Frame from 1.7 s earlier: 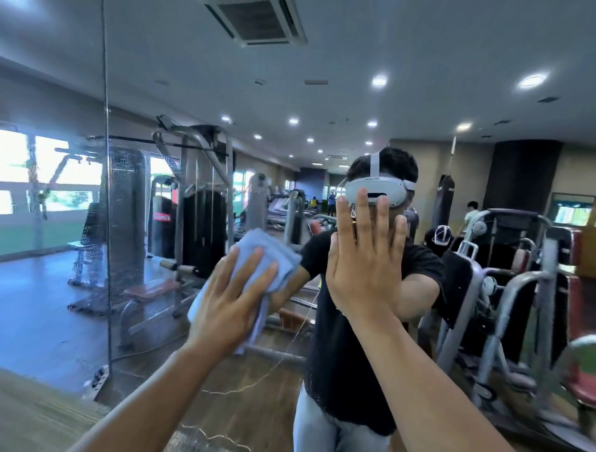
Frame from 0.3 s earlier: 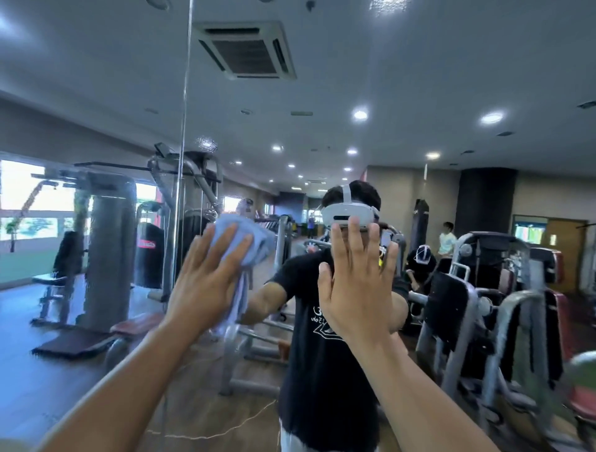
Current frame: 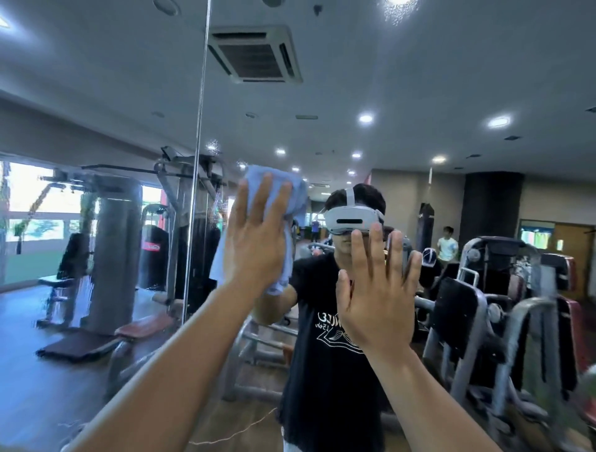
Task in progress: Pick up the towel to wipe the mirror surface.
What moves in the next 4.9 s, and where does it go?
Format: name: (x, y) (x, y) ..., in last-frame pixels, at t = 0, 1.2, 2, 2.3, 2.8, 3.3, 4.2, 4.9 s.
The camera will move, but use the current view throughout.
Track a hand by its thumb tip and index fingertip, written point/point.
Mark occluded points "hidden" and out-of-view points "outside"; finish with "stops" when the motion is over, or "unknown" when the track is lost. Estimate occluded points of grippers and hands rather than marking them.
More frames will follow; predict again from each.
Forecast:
light blue towel: (265, 216) (229, 201) (255, 208) (256, 288) (250, 297) (240, 301) (219, 326) (227, 364)
left hand: (275, 219)/(279, 179) (230, 196)/(233, 162) (266, 211)/(267, 176) (268, 297)/(268, 275) (265, 306)/(249, 272) (245, 301)/(233, 272) (219, 320)/(186, 307) (218, 359)/(186, 351)
right hand: (349, 271)/(366, 231) (349, 271)/(366, 231) (349, 271)/(366, 231) (348, 271)/(364, 230) (355, 318)/(362, 271) (345, 350)/(344, 306) (347, 349)/(344, 307) (351, 348)/(346, 306)

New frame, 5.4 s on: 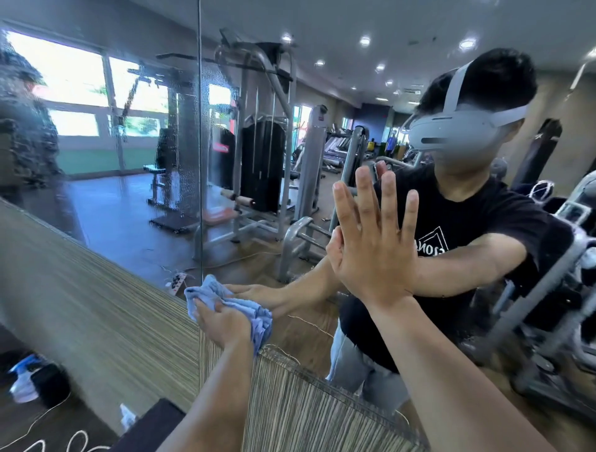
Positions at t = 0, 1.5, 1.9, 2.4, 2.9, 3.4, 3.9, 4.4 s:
light blue towel: (229, 308) (234, 274) (229, 216) (225, 268) (234, 265) (257, 201) (300, 153) (282, 297)
left hand: (216, 302)/(198, 297) (224, 273)/(203, 260) (208, 191)/(208, 198) (215, 260)/(195, 248) (226, 257)/(205, 243) (264, 212)/(266, 184) (306, 172)/(326, 145) (282, 311)/(311, 314)
right hand: (352, 220)/(350, 178) (350, 222)/(351, 180) (347, 224)/(351, 180) (347, 223)/(349, 180) (348, 223)/(350, 179) (346, 224)/(350, 179) (386, 265)/(400, 222) (387, 261)/(402, 224)

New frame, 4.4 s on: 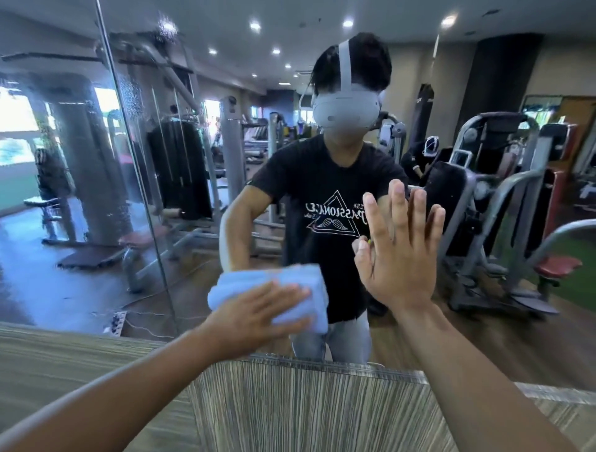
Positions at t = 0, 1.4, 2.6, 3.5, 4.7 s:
light blue towel: (272, 298) (268, 235) (262, 315) (197, 209) (277, 114)
left hand: (276, 312)/(307, 305) (264, 249)/(292, 235) (254, 330)/(293, 320) (204, 225)/(198, 181) (291, 143)/(314, 87)
right hand: (370, 233)/(376, 194) (370, 234)/(377, 195) (371, 234)/(378, 193) (374, 236)/(378, 193) (383, 181)/(395, 128)

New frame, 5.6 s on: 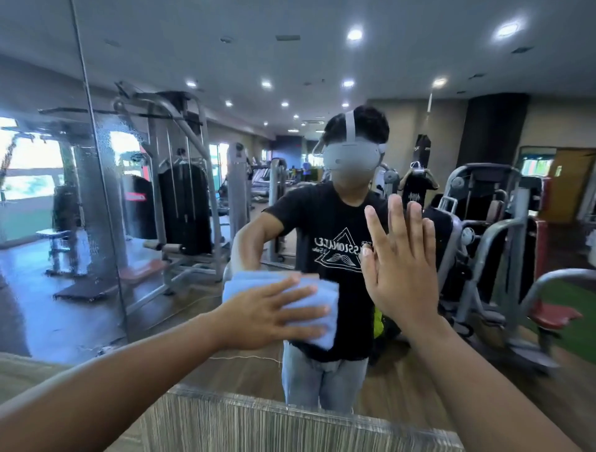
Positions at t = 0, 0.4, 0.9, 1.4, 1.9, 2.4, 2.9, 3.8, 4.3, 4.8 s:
light blue towel: (282, 306) (284, 195) (266, 265) (280, 307) (285, 224) (278, 219) (279, 274) (277, 206) (332, 332) (356, 232)
left hand: (295, 318)/(321, 319) (292, 209)/(316, 184) (269, 268)/(300, 268) (288, 314)/(319, 317) (291, 237)/(310, 212) (281, 231)/(299, 210) (278, 289)/(305, 269) (289, 216)/(286, 178) (343, 344)/(374, 348) (361, 242)/(395, 225)
right hand: (372, 245)/(380, 205) (371, 244)/(379, 205) (372, 246)/(379, 206) (373, 244)/(380, 205) (373, 244)/(380, 206) (372, 244)/(380, 205) (372, 243)/(380, 205) (397, 259)/(404, 219) (442, 276)/(458, 241) (444, 276)/(458, 240)

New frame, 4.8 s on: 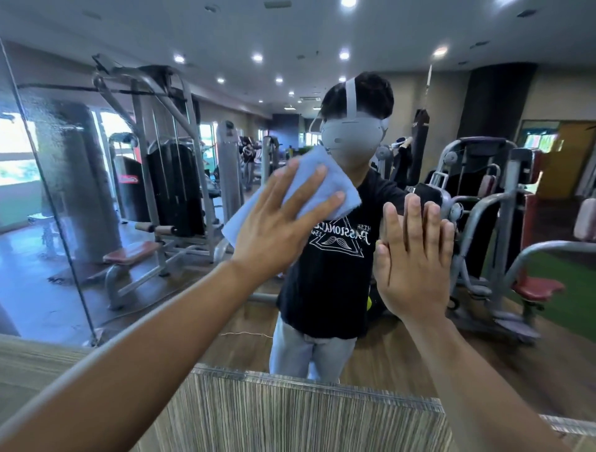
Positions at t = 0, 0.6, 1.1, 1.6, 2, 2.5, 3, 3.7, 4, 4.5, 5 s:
light blue towel: (296, 198) (289, 186) (287, 283) (307, 246) (270, 194) (264, 273) (309, 269) (294, 293) (284, 218) (314, 201) (379, 305)
left hand: (305, 209)/(333, 187) (287, 200)/(317, 175) (299, 298)/(322, 298) (320, 255)/(354, 252) (266, 207)/(298, 191) (275, 283)/(301, 278) (323, 275)/(352, 273) (310, 303)/(333, 303) (286, 221)/(320, 210) (319, 206)/(352, 186) (402, 317)/(430, 310)
right hand: (388, 241)/(400, 203) (386, 241)/(399, 204) (390, 244)/(400, 205) (389, 242)/(400, 205) (388, 243)/(398, 204) (389, 242)/(399, 205) (388, 242)/(398, 204) (389, 242)/(400, 204) (389, 241)/(400, 204) (396, 245)/(402, 208) (504, 251)/(523, 209)

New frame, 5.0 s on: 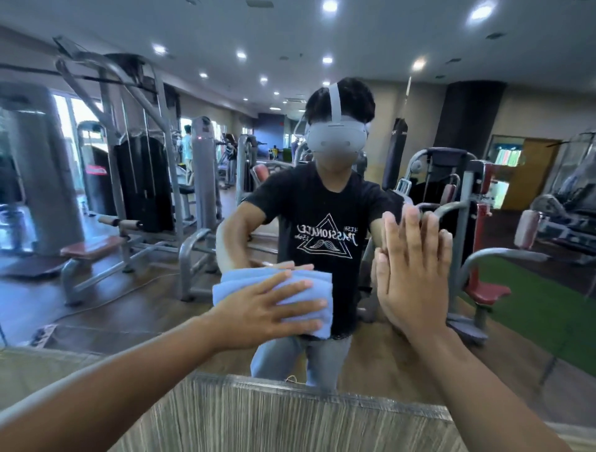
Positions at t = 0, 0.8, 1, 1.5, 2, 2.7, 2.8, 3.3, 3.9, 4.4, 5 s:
light blue towel: (275, 300) (269, 268) (294, 197) (271, 245) (281, 303) (282, 313) (278, 286) (359, 218) (349, 203) (335, 312) (341, 307)
left hand: (295, 311)/(321, 306) (283, 276)/(311, 272) (297, 203)/(328, 183) (278, 255)/(306, 245) (296, 314)/(324, 313) (293, 323)/(322, 324) (290, 297)/(318, 291) (363, 224)/(410, 215) (343, 216)/(386, 196) (350, 324)/(378, 324) (363, 320)/(385, 310)
right hand: (387, 251)/(400, 213) (384, 250)/(398, 215) (384, 251)/(398, 214) (385, 249)/(396, 214) (385, 249)/(397, 214) (385, 250)/(397, 215) (385, 250)/(398, 215) (443, 263)/(460, 226) stops

